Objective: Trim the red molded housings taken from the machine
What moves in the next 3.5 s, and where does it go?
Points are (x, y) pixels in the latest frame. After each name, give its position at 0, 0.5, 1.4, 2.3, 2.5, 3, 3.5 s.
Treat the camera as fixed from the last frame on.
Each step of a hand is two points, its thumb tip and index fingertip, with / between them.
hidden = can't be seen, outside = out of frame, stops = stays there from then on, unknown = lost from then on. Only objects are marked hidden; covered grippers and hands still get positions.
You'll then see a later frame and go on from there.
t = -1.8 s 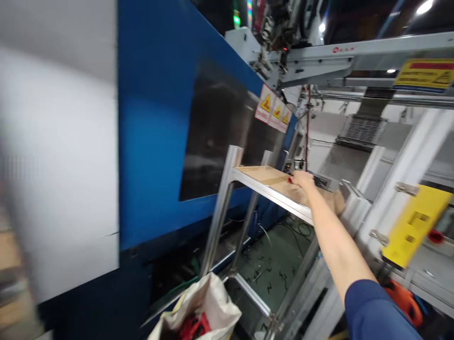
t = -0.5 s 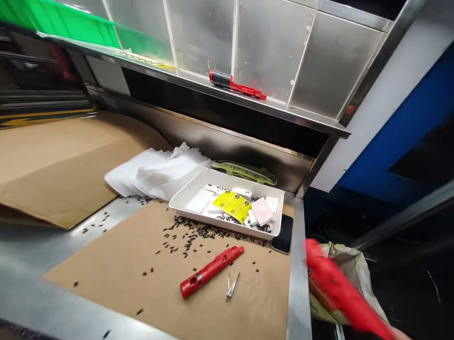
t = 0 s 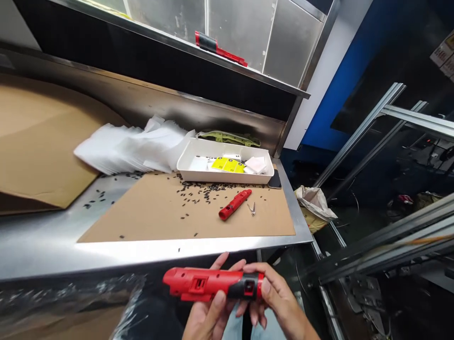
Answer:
red molded housing with black grip: (213, 284) outside outside (229, 254) (232, 245) (236, 243) (190, 224)
right hand: (263, 279)/(244, 271) outside/(230, 335) (286, 336)/(277, 316) (257, 276)/(247, 261) (259, 277)/(256, 258) (259, 280)/(249, 260) (256, 212)/(254, 209)

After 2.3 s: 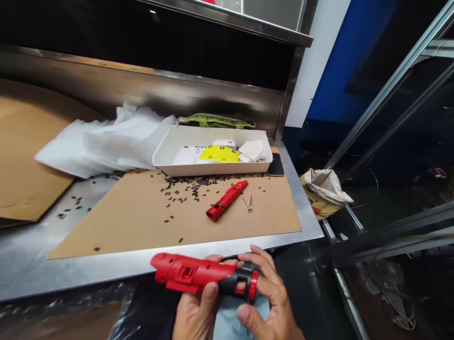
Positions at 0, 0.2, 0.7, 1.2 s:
red molded housing with black grip: (204, 277) (209, 263) (211, 263) (136, 248)
left hand: (214, 277)/(214, 261) (216, 262)/(218, 251) (225, 266)/(222, 249) (129, 235)/(164, 227)
right hand: (237, 315)/(228, 285) (243, 310)/(244, 276) (241, 319)/(232, 282) (250, 209)/(249, 203)

